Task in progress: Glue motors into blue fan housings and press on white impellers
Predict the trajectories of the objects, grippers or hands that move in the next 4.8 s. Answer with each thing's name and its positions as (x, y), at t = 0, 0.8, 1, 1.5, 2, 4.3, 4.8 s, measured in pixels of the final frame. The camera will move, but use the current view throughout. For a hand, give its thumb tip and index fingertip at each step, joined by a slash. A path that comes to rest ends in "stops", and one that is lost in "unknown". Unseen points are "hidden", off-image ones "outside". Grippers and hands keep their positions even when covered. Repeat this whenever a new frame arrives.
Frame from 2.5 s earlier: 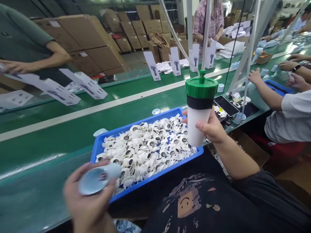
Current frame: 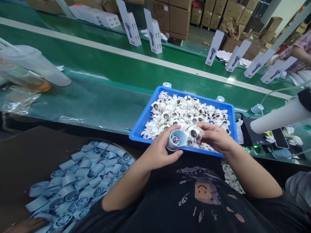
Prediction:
light blue fan housing: (177, 139) (194, 149) (193, 147) (193, 146) (191, 133) hidden hidden
light blue fan housing: hidden hidden hidden hidden hidden (116, 156) (166, 162)
left hand: (180, 149)/(180, 128) (199, 149)/(204, 136) (199, 146)/(203, 135) (197, 146)/(198, 132) (196, 141)/(197, 120) (129, 156)/(113, 145) (175, 162)/(171, 155)
right hand: (195, 130)/(188, 129) (197, 148)/(193, 145) (193, 147)/(191, 145) (196, 149)/(194, 149) (236, 170)/(225, 166) (171, 138)/(168, 135) (162, 164)/(164, 164)

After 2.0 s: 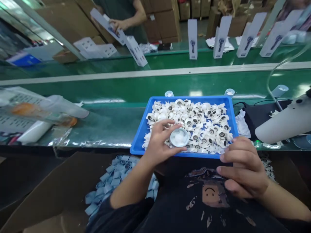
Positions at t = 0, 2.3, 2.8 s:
light blue fan housing: hidden (123, 169) (159, 171)
left hand: (186, 145)/(182, 124) (134, 167)/(118, 160) (169, 171)/(165, 164)
right hand: (220, 179)/(214, 172) (158, 148)/(158, 144) (153, 175)/(157, 173)

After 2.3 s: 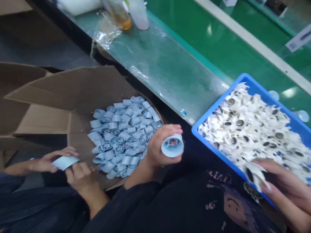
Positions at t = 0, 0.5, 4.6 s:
light blue fan housing: (173, 146) (220, 180) (205, 107)
white impeller: (256, 176) hidden (244, 196)
left hand: (181, 149)/(175, 133) (243, 206)/(239, 191) (176, 157)/(175, 140)
right hand: (260, 179)/(250, 164) (240, 211)/(234, 203) (245, 203)/(235, 193)

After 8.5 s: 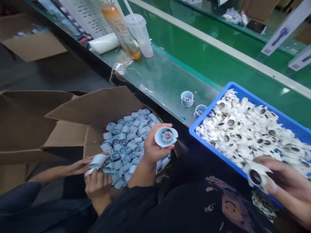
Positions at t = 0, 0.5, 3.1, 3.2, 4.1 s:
light blue fan housing: (166, 137) (229, 183) (176, 97) stops
white impeller: (259, 176) hidden hidden hidden (270, 180)
left hand: (173, 144)/(165, 127) (244, 206)/(253, 185) unknown
right hand: (266, 177)/(257, 168) (260, 206)/(247, 191) unknown

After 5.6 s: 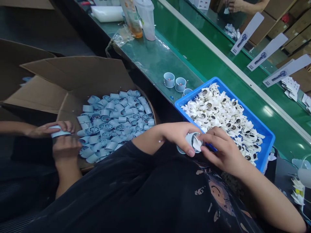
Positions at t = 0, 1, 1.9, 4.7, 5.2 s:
light blue fan housing: (190, 142) (199, 138) (205, 140) (182, 74) (182, 74)
left hand: (194, 162)/(198, 148) (201, 143)/(205, 130) (206, 151)/(215, 134) unknown
right hand: (202, 146)/(196, 141) (200, 135)/(197, 138) (206, 143)/(202, 141) unknown

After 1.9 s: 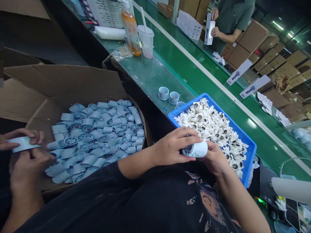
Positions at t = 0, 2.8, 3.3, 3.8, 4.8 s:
light blue fan housing: (196, 150) (175, 89) stops
light blue fan housing: hidden hidden hidden (133, 117) (191, 142)

